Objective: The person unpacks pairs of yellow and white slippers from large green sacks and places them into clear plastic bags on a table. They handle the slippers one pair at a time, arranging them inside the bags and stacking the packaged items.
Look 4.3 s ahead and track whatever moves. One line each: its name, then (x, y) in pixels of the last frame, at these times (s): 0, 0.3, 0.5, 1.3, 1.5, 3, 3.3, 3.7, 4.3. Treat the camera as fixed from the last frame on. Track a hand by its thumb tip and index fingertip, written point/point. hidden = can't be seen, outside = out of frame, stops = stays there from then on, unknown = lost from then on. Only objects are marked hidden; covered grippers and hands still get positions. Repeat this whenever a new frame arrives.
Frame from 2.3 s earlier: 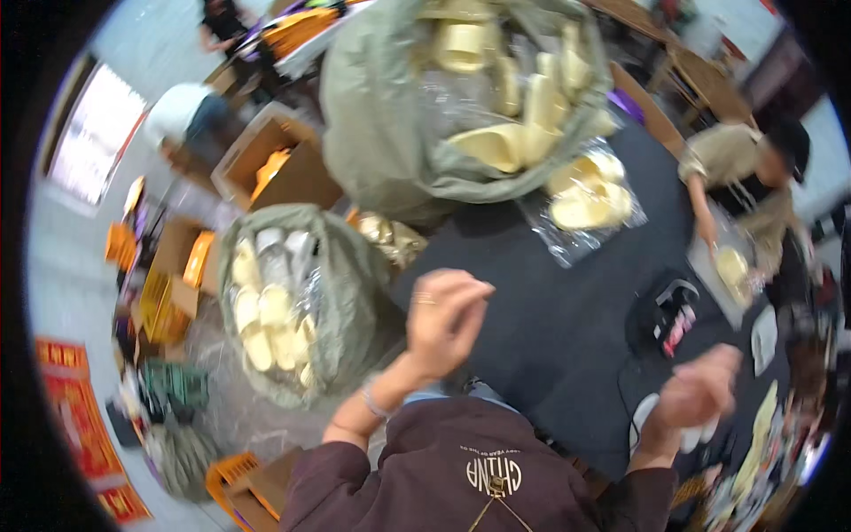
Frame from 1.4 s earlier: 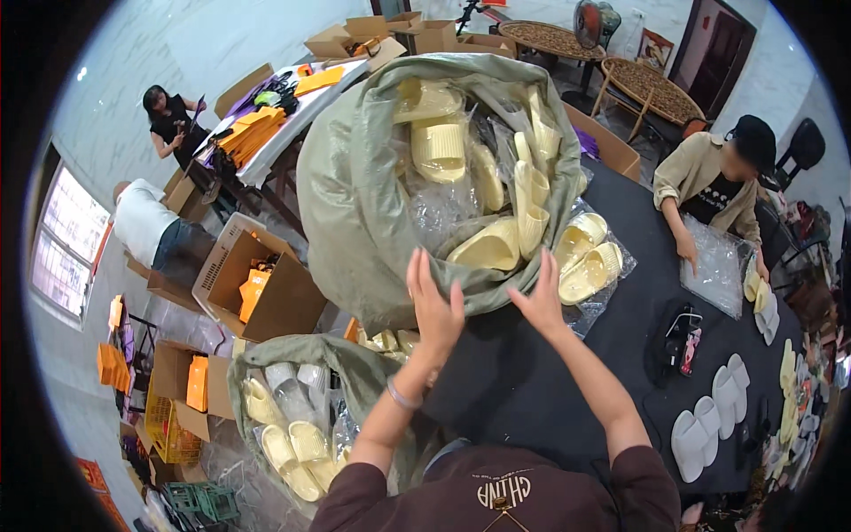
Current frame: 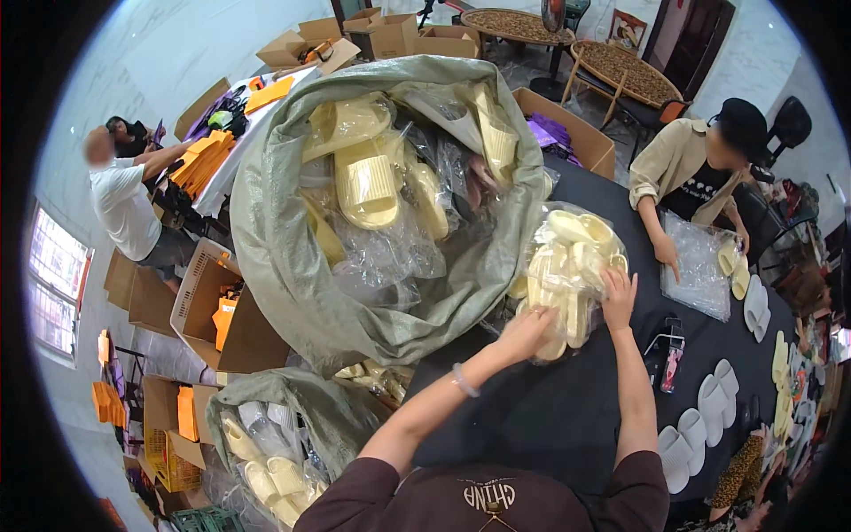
large green woven sack: (386, 213) (386, 213) (384, 213) (373, 230) (394, 247) (401, 235) (402, 247) (391, 243) (383, 234)
bagged yellow slippers: (556, 299) (560, 309) (560, 309) (560, 309) (560, 309) (560, 309) (560, 309) (565, 326) (553, 289)
bagged yellow slippers: (589, 242) (598, 249) (590, 242) (630, 251) stops
bagged grey slippers: hidden hidden hidden (453, 188) (453, 188) (572, 206) (574, 218) (588, 218) (588, 218)
left hand: (547, 336)/(555, 309) (344, 145)/(295, 120) (291, 139)/(281, 131) (200, 149)/(217, 137) (265, 163)/(258, 163) (397, 312)/(383, 294) (395, 342)/(360, 329) (392, 369)/(358, 379) (408, 351)/(383, 344)
right hand: (604, 291)/(607, 272) (613, 299)/(611, 268) (596, 261)/(603, 231) (527, 91)/(516, 94) (532, 135)/(543, 119) (575, 263)/(569, 240) (565, 276)/(565, 247) (573, 326)/(623, 301) (547, 296)/(591, 301)

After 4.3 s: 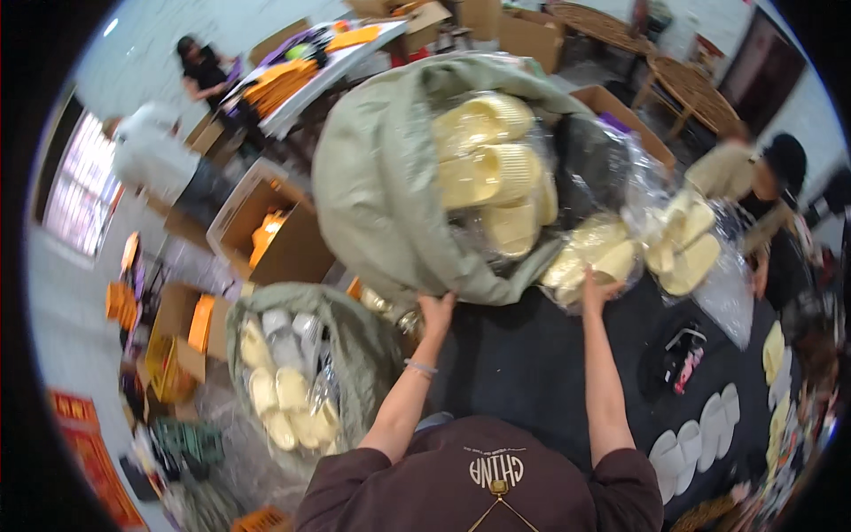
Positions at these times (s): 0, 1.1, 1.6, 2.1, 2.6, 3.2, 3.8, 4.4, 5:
pair of yellow slippers: hidden (336, 430) (343, 422) (403, 366) (521, 375) (514, 377) (543, 396) stops
clear plastic bag: hidden (339, 431) (346, 422) (412, 359) (522, 366) (521, 370) (533, 387) stops
phone with pink case: (687, 370) (687, 370) (687, 370) (687, 370) (687, 370) (687, 370) (683, 363) (671, 358) (675, 357)
left hand: (448, 290)/(426, 279) (351, 442)/(321, 419) (334, 426)/(332, 422) (383, 378)/(376, 361) (512, 365)/(511, 365) (473, 384)/(466, 386) (492, 416)/(486, 424) (439, 412)/(440, 413) (438, 370)/(435, 370)
right hand: (585, 266)/(624, 282) (470, 425)/(466, 416) (480, 419)/(478, 412) (505, 414)/(502, 405) (634, 450)/(635, 442) (529, 458)/(526, 443) (659, 385)/(661, 386) (667, 362)/(685, 370) (672, 362)/(686, 370)

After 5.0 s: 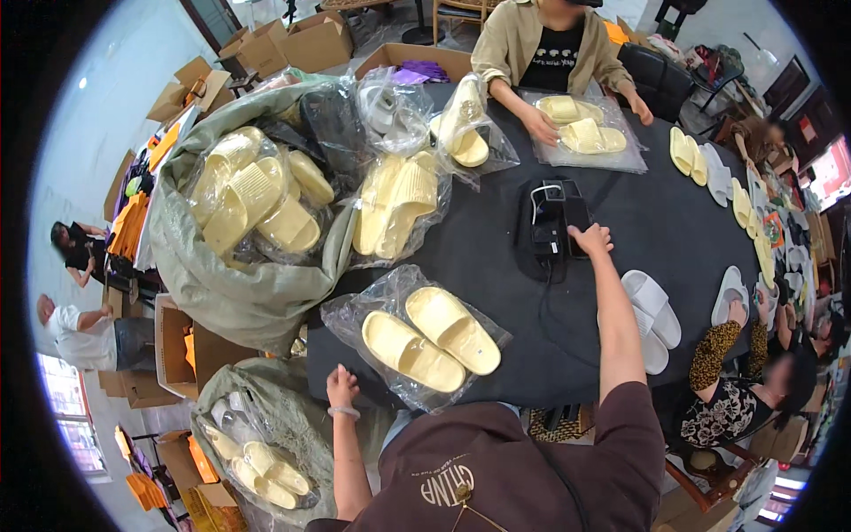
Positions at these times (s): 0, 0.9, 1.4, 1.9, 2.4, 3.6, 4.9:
clear plastic bag: (415, 338) (405, 349) (406, 346) (409, 345) (421, 349) (408, 347) (460, 310)
left hand: (339, 366)/(344, 368) (333, 375)/(338, 376) (316, 372)/(326, 367) (321, 342)/(313, 333) (361, 404)/(355, 403) (339, 319)/(343, 327) (379, 353)/(375, 349)
right hand: (569, 229)/(595, 228) (562, 230)/(592, 223) (587, 239)/(595, 231) (484, 373)/(479, 349) (426, 356)/(424, 339) (428, 360)/(431, 343) (421, 345)/(427, 338)

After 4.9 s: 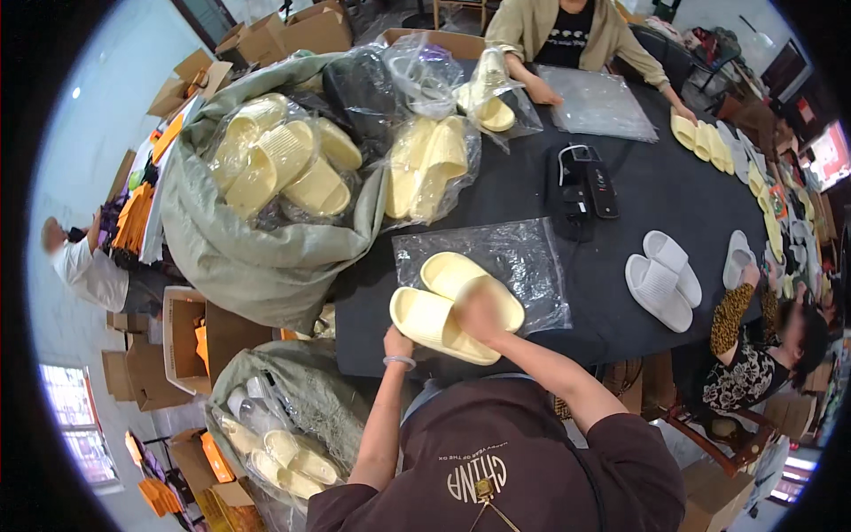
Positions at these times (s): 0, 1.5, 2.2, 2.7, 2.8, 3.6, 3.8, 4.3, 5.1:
pair of yellow slippers: (455, 309) (667, 296) (666, 266) stops
clear plastic bag: (489, 277) (460, 286) stops
pair of yellow slippers: (293, 464) (293, 464) (293, 464) (293, 464) (293, 464) (296, 468) (286, 479) (277, 419) (442, 306)
clear plastic bag: (293, 464) (293, 464) (293, 464) (293, 464) (293, 464) (299, 470) (293, 484) (288, 422) (456, 300)
left hand: (409, 324)/(404, 321) (432, 362)/(405, 326) (432, 363)/(404, 327) (420, 353)/(394, 331) (406, 352)/(380, 335) (302, 503)/(303, 504) (257, 506)/(264, 508) (269, 470)/(270, 474) (392, 362)/(377, 357)
right hand: (456, 311)/(461, 303) (687, 299)/(678, 292) (683, 257)/(685, 261) (488, 304)/(478, 292) (484, 312)/(473, 300) (481, 322)/(473, 310) (475, 324)/(466, 312) (390, 358)/(376, 351) (548, 259)/(551, 284)

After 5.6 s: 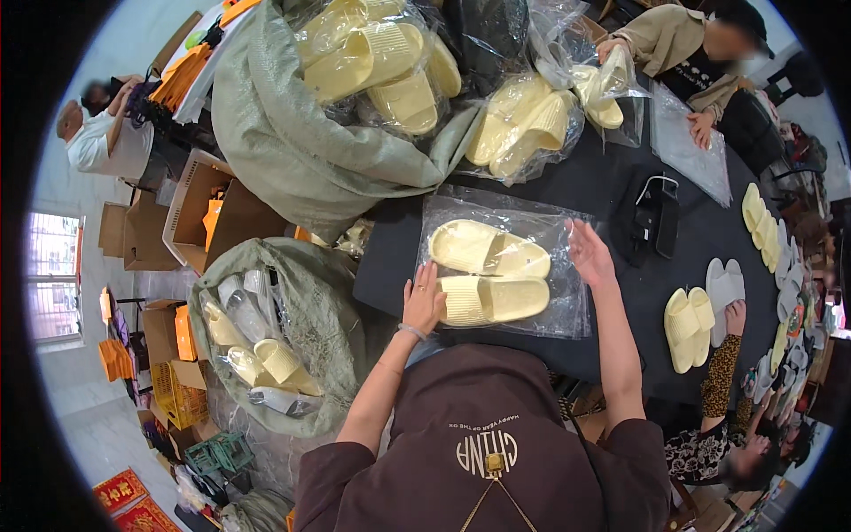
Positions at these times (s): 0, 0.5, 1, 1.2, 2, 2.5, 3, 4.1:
pair of yellow slippers: (488, 273) (487, 271) (568, 254) (630, 245) (475, 270) (551, 252) (539, 255) (716, 326)
left hand: (440, 293)/(429, 265) (439, 291)/(426, 267) (455, 295)/(431, 266) (461, 296)/(431, 264) (448, 286)/(447, 267) (461, 259)/(451, 230) (457, 307)/(447, 262) (449, 332)/(444, 268)
right hand: (587, 228)/(572, 226) (495, 285)/(493, 269) (566, 278)/(565, 264) (626, 265)/(629, 251) (473, 265)/(478, 259) (552, 250)/(566, 243) (538, 259)/(548, 248) (721, 340)/(723, 330)

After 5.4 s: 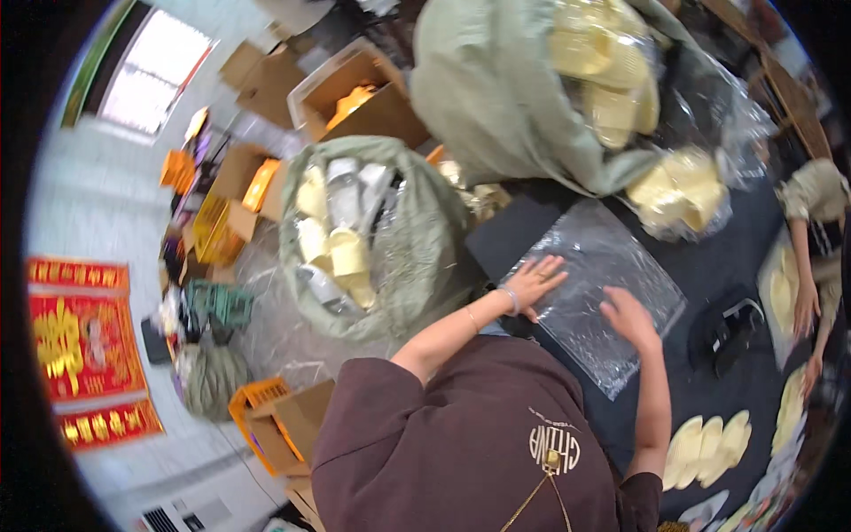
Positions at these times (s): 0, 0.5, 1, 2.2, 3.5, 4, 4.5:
bagged white slippers: (323, 289) (323, 289) (331, 288) (452, 193) (581, 295) (589, 293) (600, 306)
left hand: (531, 322)/(564, 272) (356, 277)/(353, 277) (342, 300)/(334, 319) (422, 213)/(421, 217) (508, 267)/(498, 272) (513, 248)/(507, 255) (522, 262)/(517, 263)
right hand: (609, 305)/(613, 289) (583, 302)/(591, 292) (582, 309)/(589, 298) (511, 295)/(554, 237) (623, 322)/(630, 324) (640, 338)/(638, 332) (622, 365)/(620, 353)

